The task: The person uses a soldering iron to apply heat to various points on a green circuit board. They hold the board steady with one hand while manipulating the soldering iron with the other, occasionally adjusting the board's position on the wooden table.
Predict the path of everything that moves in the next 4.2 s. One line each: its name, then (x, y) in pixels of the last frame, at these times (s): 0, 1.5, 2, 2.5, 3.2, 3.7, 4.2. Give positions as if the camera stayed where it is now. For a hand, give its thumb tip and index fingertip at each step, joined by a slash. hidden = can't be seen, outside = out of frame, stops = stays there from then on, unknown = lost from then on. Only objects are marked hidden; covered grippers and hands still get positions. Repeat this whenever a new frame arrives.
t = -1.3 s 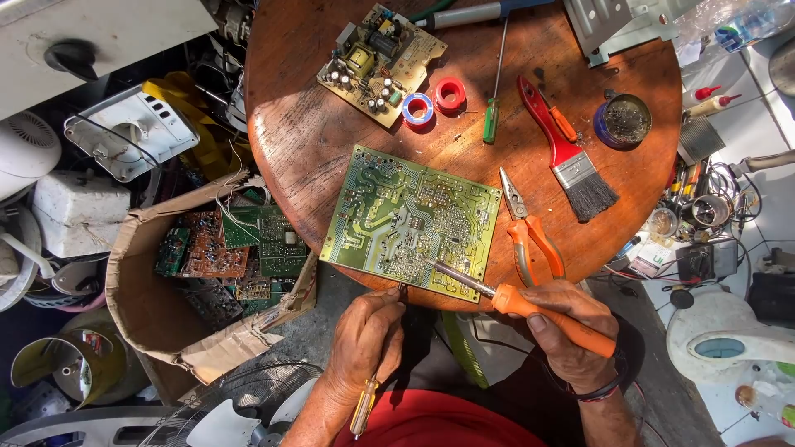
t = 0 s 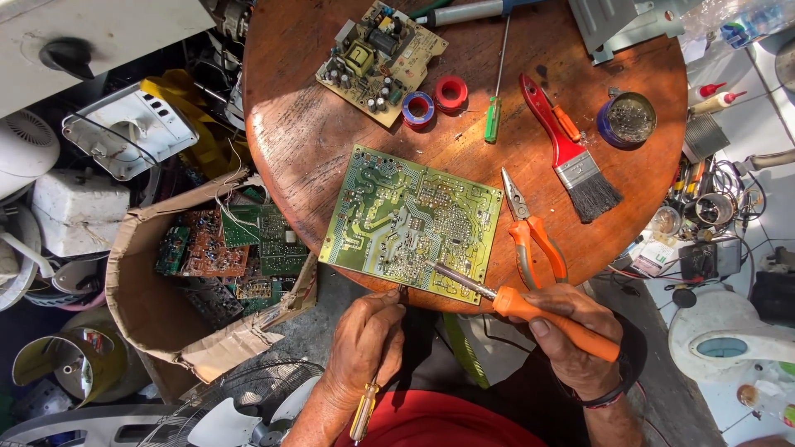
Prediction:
orange-handled soldering iron: (532, 312) (526, 327) (527, 325) (530, 323) (533, 328) (530, 337) (516, 332)
right hand: (533, 320)/(530, 303) (524, 340)/(529, 313) (529, 339)/(534, 314) (530, 332)/(534, 309) (536, 342)/(540, 319) (532, 352)/(535, 328) (516, 350)/(525, 321)

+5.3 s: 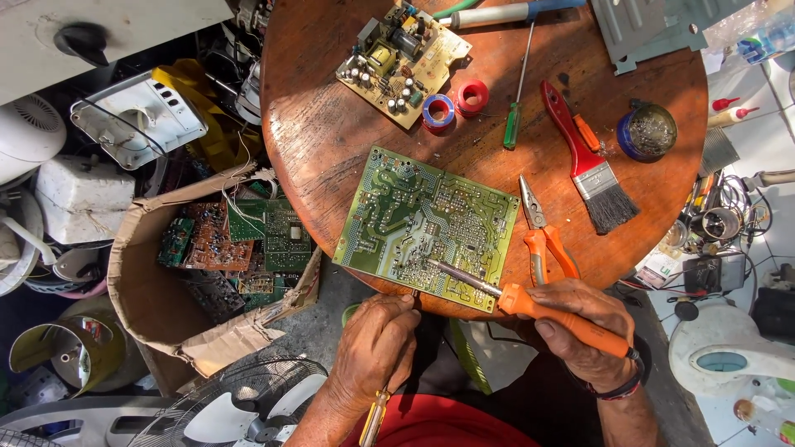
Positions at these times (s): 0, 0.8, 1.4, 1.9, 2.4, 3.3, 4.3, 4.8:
orange-handled soldering iron: (534, 308) (537, 298) (536, 293) (537, 300) (534, 299) (535, 294) (539, 283) (535, 280)
right hand: (538, 322)/(540, 299) (542, 312)/(541, 289) (544, 303)/(540, 284) (542, 315)/(541, 292) (540, 318)/(537, 290) (543, 307)/(539, 285) (555, 287)/(545, 274) (549, 281)/(538, 269)

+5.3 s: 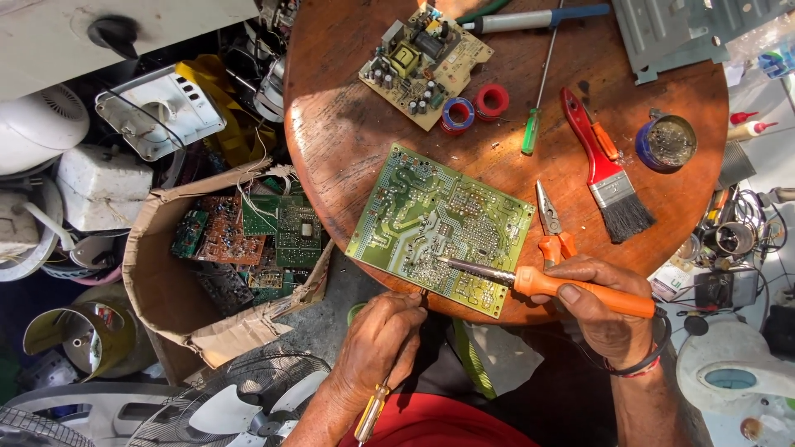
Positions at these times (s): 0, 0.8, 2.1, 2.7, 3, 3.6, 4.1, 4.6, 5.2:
orange-handled soldering iron: (548, 286) (546, 286) (543, 312) (532, 332) (532, 332) (534, 335) (525, 339) (531, 335) (535, 324)
right hand: (562, 288)/(550, 275) (560, 287)/(550, 276) (550, 324)/(545, 302) (535, 350)/(540, 320) (535, 347)/(539, 320) (536, 351)/(542, 324) (524, 359)/(532, 331) (534, 353)/(540, 327) (538, 340)/(537, 317)

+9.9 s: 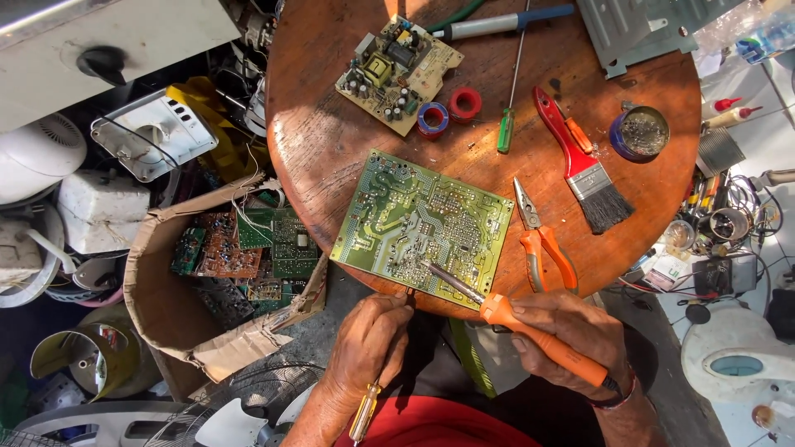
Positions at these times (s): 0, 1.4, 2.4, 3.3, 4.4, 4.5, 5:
orange-handled soldering iron: (517, 322) (512, 332) (522, 294) (522, 284) stops
yellow-handled screwdriver: (374, 386) (372, 384) (362, 380) stops
right hand: (516, 342)/(519, 313) (509, 350)/(517, 321) (528, 301)/(523, 284) (528, 286)/(523, 272) (533, 287)/(525, 271) (533, 287)/(527, 271) (528, 293)/(523, 273)

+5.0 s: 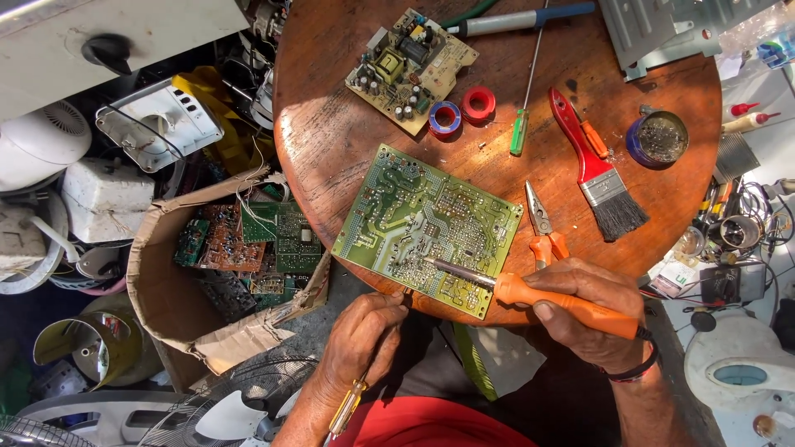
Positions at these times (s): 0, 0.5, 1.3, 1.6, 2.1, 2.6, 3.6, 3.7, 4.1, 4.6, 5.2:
orange-handled soldering iron: (532, 296) (531, 299) (533, 298) (531, 307) (526, 311) (525, 318) (517, 328) stops
right hand: (538, 304)/(533, 282) (537, 308)/(531, 290) (540, 305)/(536, 285) (535, 320)/(530, 294) (531, 324)/(528, 300) (527, 333)/(527, 309) (518, 351)/(518, 321) (517, 351)/(518, 323) (519, 351)/(519, 322) (520, 350)/(521, 320) (523, 342)/(520, 315)

